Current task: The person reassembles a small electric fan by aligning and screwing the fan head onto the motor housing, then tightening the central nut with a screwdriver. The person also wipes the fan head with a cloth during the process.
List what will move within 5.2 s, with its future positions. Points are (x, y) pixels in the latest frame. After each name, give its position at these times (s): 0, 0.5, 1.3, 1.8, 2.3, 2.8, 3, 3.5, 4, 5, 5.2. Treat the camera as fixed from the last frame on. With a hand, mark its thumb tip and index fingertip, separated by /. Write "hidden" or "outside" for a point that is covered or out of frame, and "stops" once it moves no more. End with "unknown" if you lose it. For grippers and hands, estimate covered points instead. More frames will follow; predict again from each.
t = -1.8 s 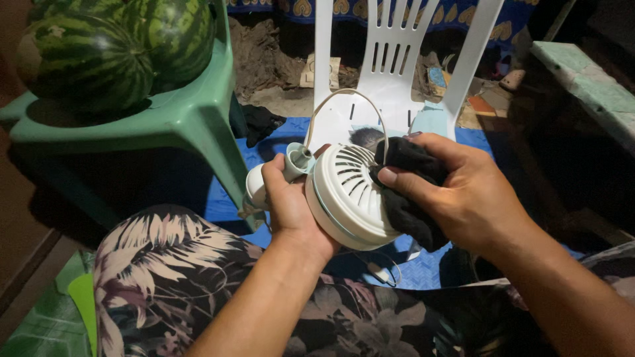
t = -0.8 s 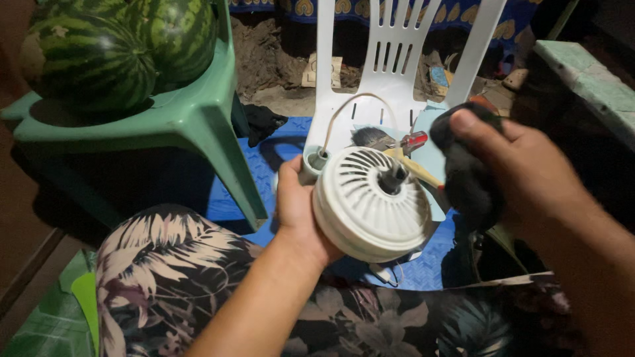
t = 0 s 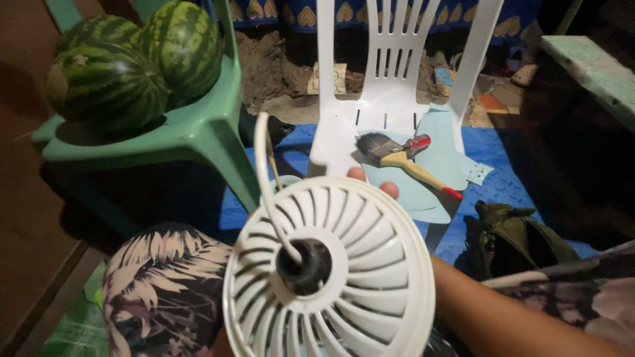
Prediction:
round white vented fan motor housing: (328, 276) (341, 282) (362, 353) (373, 340) (366, 354) outside stops
white and light-blue fan stem with hook: (281, 186) (279, 222) (335, 262) (378, 193) (409, 171) (392, 206) (384, 218) (362, 229) (364, 239) (363, 270) (373, 280)
black cloth: (443, 246) (455, 215) (407, 271) (457, 254) (483, 257) (464, 236) (452, 244) (444, 201) (430, 214) (405, 205) (418, 191)
left hand: (284, 200)/(357, 203) (284, 208)/(356, 220) (332, 241)/(390, 273) (392, 356)/(392, 313) (365, 341)/(349, 319) (331, 225)/(348, 237) (314, 178)/(376, 189) (343, 178)/(373, 185) (339, 180)/(370, 193) (352, 203)/(391, 215) (349, 215)/(391, 210)
right hand: (335, 216)/(324, 206) (422, 182)/(389, 166) (346, 246)/(319, 233) (415, 219)/(397, 200) (453, 234)/(420, 180) (440, 263)/(406, 206) (436, 273)/(396, 222) (447, 154)/(423, 163) (408, 194)/(392, 186) (383, 213)/(360, 184) (406, 176)/(393, 163)

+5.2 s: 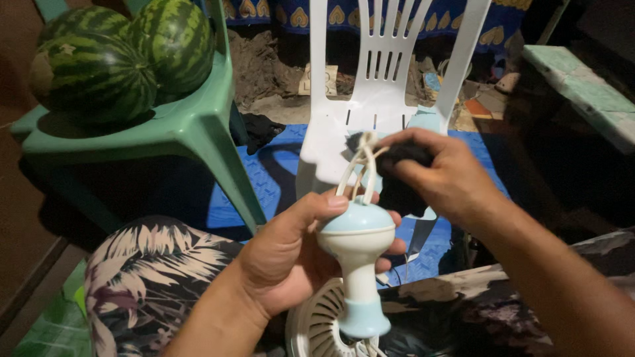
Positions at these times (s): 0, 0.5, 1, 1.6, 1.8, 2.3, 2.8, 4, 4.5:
white and light-blue fan stem with hook: (358, 258) (334, 271) (336, 280) (325, 315) (316, 295) (329, 308) (293, 330) (312, 311) (298, 313)
black cloth: (405, 180) (423, 176) (392, 223) (382, 216) (394, 207) (410, 224) (449, 219) (408, 318) (402, 246)
left hand: (337, 197)/(377, 194) (328, 189)/(347, 200) (340, 199)/(360, 207) (338, 239)/(355, 256) (307, 219)/(336, 221) (337, 194)/(366, 236) (330, 225)/(331, 261) (371, 236)/(365, 253) (350, 212)/(363, 221)
right hand: (394, 166)/(382, 154) (425, 145)/(425, 128) (375, 175)/(355, 190) (366, 168)/(355, 182) (377, 160)/(370, 174) (396, 177)/(379, 176) (434, 150)/(413, 167) (372, 281)/(358, 289) (377, 244)/(366, 227)

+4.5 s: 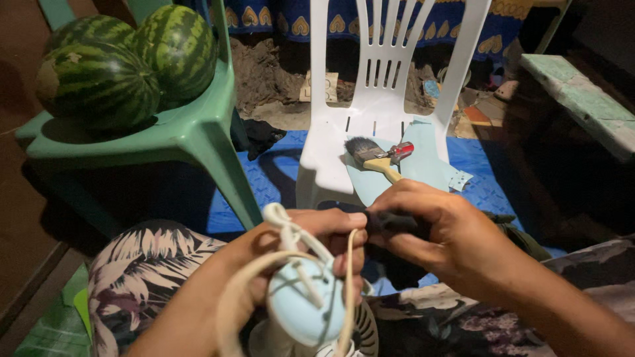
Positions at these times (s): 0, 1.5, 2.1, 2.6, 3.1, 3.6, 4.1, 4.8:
round white vented fan motor housing: (361, 332) (361, 332) (361, 332) (361, 332) (341, 329) (341, 327) (344, 321) (351, 321)
white and light-blue fan stem with hook: (303, 309) (273, 231) (352, 242) (372, 246) (377, 244) (374, 251) stops
black cloth: (402, 248) (457, 258) (409, 292) (422, 286) (430, 276) (428, 285) (427, 288) (432, 289)
left hand: (352, 213)/(364, 223) (256, 131)/(256, 152) (323, 188)/(336, 190) (344, 195)/(350, 208) (350, 291)/(331, 280) (347, 294)/(334, 282) (334, 305)/(318, 291) (357, 321)/(337, 287)
right hand: (377, 246)/(367, 229) (420, 250)/(423, 231) (364, 263)/(355, 196) (383, 240)/(378, 195) (387, 233)/(375, 200) (385, 237)/(380, 210) (387, 240)/(379, 212) (390, 242)/(380, 212)

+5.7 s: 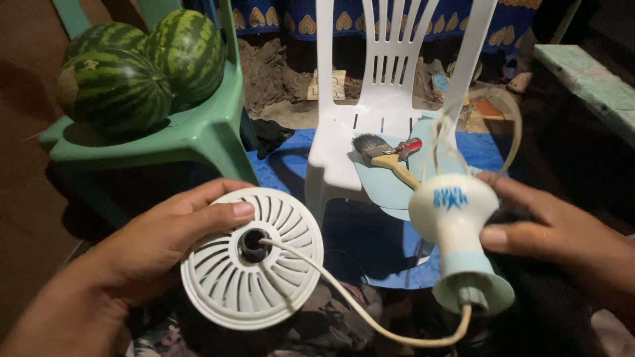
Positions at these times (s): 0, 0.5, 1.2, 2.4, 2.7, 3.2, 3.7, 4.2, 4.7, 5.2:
round white vented fan motor housing: (253, 258) (259, 245) (320, 252) (349, 234) (353, 235) (353, 224) (348, 226) (345, 225) (340, 223) (342, 230)
white and light-blue fan stem with hook: (458, 233) (391, 345) (380, 340) stops
black cloth: (521, 263) (454, 335) (515, 262) (398, 224) (420, 226) (424, 212) (416, 226) (421, 232) (420, 233) (407, 222)
left hand: (246, 205)/(265, 206) (241, 197)/(248, 195) (287, 225)/(312, 214) (328, 208)/(346, 204) (325, 211)/(343, 206) (324, 205)/(337, 197) (329, 207)/(331, 195) (331, 206)/(327, 193) (345, 212)/(326, 191) (354, 215)/(333, 194)
right hand: (471, 229)/(485, 193) outside/(430, 344) (486, 291)/(464, 244) (377, 223)/(373, 193) (397, 219)/(391, 204) (408, 201)/(407, 188) (389, 223)/(382, 212) (387, 221)/(390, 212) (398, 218)/(385, 211) (387, 229)/(376, 214)

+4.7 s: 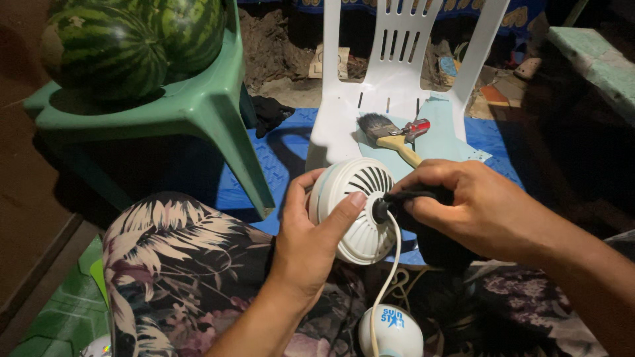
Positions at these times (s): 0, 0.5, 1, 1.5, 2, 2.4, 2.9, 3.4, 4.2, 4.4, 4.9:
black cloth: (435, 223) (422, 211) (419, 209) (421, 222) (412, 220) (415, 218) (411, 222) (412, 219) (434, 220) (437, 222) (421, 216)
left hand: (357, 198)/(334, 174) (366, 202)/(341, 178) (359, 198)/(340, 177) (326, 183)/(330, 182) (324, 183)/(325, 183) (324, 183)/(328, 182) (323, 184)/(328, 182) (327, 187)/(332, 180) (323, 187)/(348, 181) (325, 184)/(354, 180) (337, 191)/(352, 176)
right hand: (412, 206)/(397, 199) (400, 218)/(388, 201) (407, 207)/(390, 197) (403, 215)/(394, 205) (395, 230)/(386, 211) (405, 226)/(393, 210) (388, 231)/(374, 207) (396, 228)/(383, 207) (409, 205)/(403, 197) (413, 204)/(401, 196) (405, 220)/(391, 198)

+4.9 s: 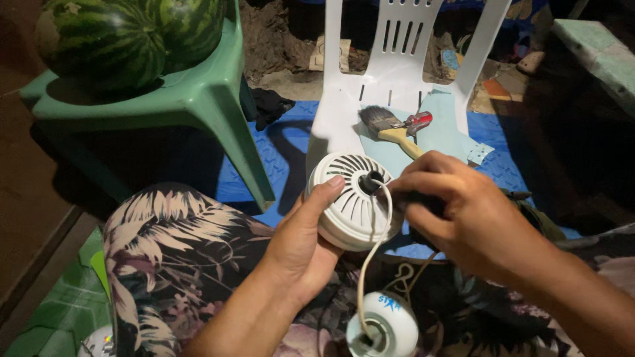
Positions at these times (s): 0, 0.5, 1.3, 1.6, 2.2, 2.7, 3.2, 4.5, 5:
round white vented fan motor housing: (354, 201) (353, 201) (363, 207) (338, 203) (365, 223) (354, 212) (353, 199) (370, 184) (379, 182)
white and light-blue fan stem with hook: (382, 325) (382, 325) (382, 325) (379, 325) (394, 311) (386, 316) (384, 318) (391, 322) (392, 321)
black cloth: (422, 208) (424, 208) (440, 225) (420, 260) (429, 217) (417, 218) (425, 224) (446, 228) (447, 223)
left hand: (338, 184)/(353, 169) (338, 186)/(349, 166) (330, 177)/(356, 174) (325, 181)/(318, 175) (346, 188)/(363, 186) (347, 189)/(330, 173) (371, 191)/(333, 154) (403, 203)/(356, 130) (410, 209)/(368, 127)
right hand: (405, 213)/(392, 190) (408, 208)/(389, 192) (417, 185)/(410, 186) (388, 233)/(364, 222) (408, 225)/(418, 212) (403, 229)/(404, 212) (407, 231)/(402, 211) (420, 198)/(411, 192) (431, 184)/(422, 183)

